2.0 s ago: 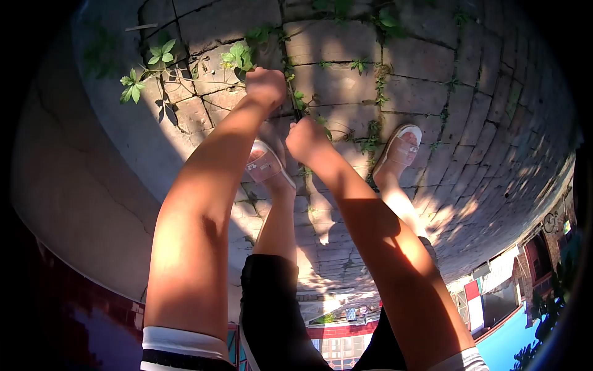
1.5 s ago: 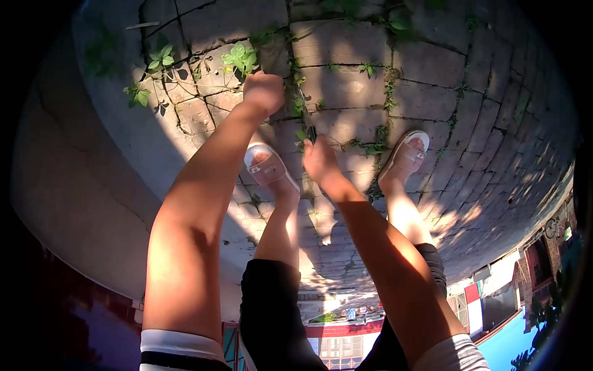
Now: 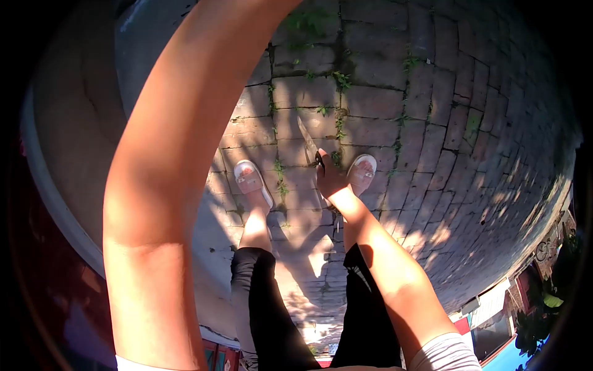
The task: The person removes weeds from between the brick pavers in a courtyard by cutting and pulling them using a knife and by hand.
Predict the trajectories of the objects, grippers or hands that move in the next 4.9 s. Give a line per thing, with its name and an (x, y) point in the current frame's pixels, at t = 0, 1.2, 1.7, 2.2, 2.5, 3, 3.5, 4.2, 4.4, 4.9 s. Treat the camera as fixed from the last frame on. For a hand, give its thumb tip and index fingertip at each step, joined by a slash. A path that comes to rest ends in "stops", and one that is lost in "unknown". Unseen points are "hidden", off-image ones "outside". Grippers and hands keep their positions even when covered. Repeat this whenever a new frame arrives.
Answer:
knife with black handle: (310, 144) (268, 109) (270, 145) (276, 166) (279, 179) (284, 183) (288, 187) (323, 191) (325, 188) (321, 185)
left hand: outside (254, 199)/(258, 195) (257, 199)/(263, 196) (259, 203)/(263, 199) (263, 205)/(268, 201) (271, 211)/(277, 208) (265, 208)/(272, 205) (275, 202)/(282, 203) (279, 202)/(285, 203) (279, 205)/(285, 206)
right hand: (320, 168)/(321, 155) (278, 126)/(279, 114) (275, 163)/(279, 150) (283, 190)/(286, 171) (280, 204)/(285, 185) (276, 216)/(282, 222) (291, 203)/(293, 208) (319, 204)/(314, 210) (322, 200)/(317, 205) (319, 191)/(312, 193)

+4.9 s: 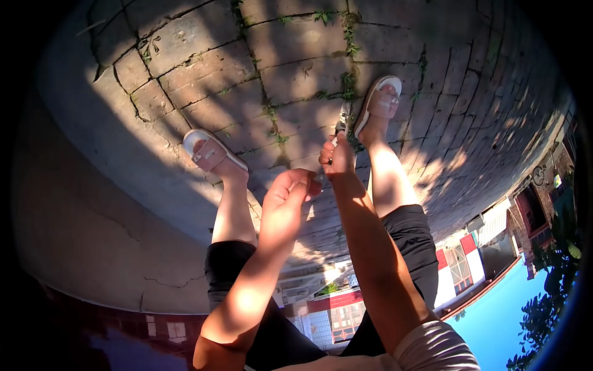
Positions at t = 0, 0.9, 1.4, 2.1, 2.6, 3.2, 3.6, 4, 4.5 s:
knife with black handle: (342, 122) (311, 128) (318, 133) (362, 123) (358, 126) (358, 118) (351, 125) (369, 96) (376, 75)
left hand: (303, 178)/(313, 176) (295, 190)/(306, 189) (279, 191)/(289, 188) (352, 198)/(356, 196) (352, 196)/(357, 193) (352, 194)/(357, 192) (352, 193)/(356, 191) (346, 193)/(352, 190) (347, 191)/(350, 185)
right hand: (341, 132)/(332, 137) (303, 141)/(293, 151) (317, 158)/(314, 162) (369, 139)/(367, 137) (371, 145)/(368, 143) (361, 138)/(357, 141) (361, 141)/(356, 140) (379, 113)/(377, 110) (393, 93)/(392, 95)

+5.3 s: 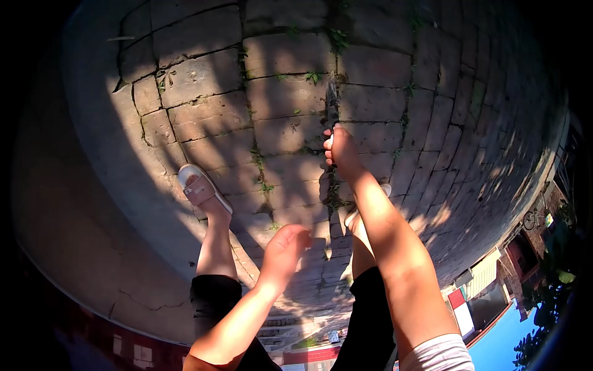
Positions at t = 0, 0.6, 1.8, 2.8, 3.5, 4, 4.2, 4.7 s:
knife with black handle: (333, 109) (284, 103) (262, 106) (265, 105) (380, 63) (376, 54) (364, 87) (375, 79)
left hand: (301, 231)/(310, 232) (274, 227)/(282, 226) (234, 219)/(244, 216) (209, 199)/(216, 191) (293, 150)/(299, 147) (305, 142)/(311, 142) stops
right hand: (336, 127)/(327, 134) (283, 122)/(272, 134) (260, 118)/(251, 130) (265, 130)/(257, 146) (391, 72)/(396, 80) (390, 72)/(388, 79) (378, 98)/(378, 103) (392, 88)/(396, 96)

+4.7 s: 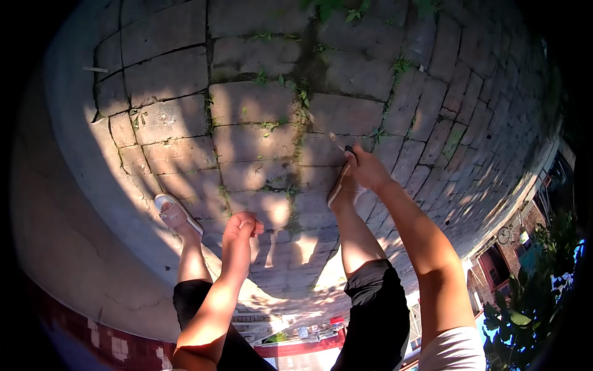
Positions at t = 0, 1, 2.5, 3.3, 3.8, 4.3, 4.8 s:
knife with black handle: (335, 139) (303, 122) (230, 120) (251, 77) (242, 76) (238, 77) (217, 92)
left hand: (251, 220)/(256, 218) (234, 226)/(240, 222) (178, 227)/(185, 221) (205, 223)/(211, 216) (204, 223)/(210, 217) (210, 220)/(215, 216) (212, 218)/(216, 214)
right hand: (350, 152)/(355, 157) (312, 143)/(308, 157) (229, 140)/(226, 150) (251, 90)/(239, 101) (240, 88)/(229, 99) (233, 94)/(226, 108) (219, 117)/(219, 128)

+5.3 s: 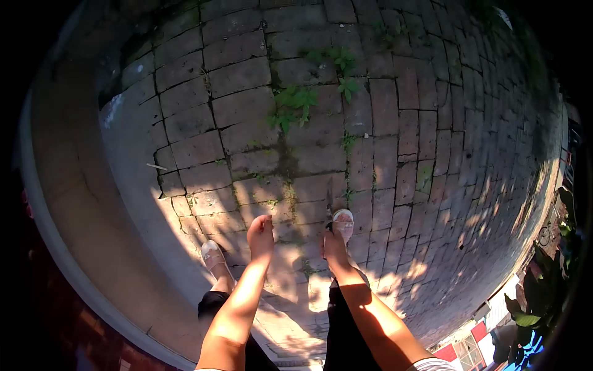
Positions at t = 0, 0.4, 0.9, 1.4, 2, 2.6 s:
knife with black handle: (330, 204) (332, 176) (327, 173) (361, 102) (327, 77) (280, 68)
long leafy vine weed: (293, 105) (293, 106) outside hidden (86, 104) (163, 4)
left hand: (269, 216)/(271, 218) (273, 113)/(267, 113) outside unknown
right hand: (323, 235)/(323, 236) (322, 200)/(316, 199) (311, 195)/(308, 195) (361, 110)/(354, 115) (326, 78)/(326, 82) (277, 70)/(281, 74)

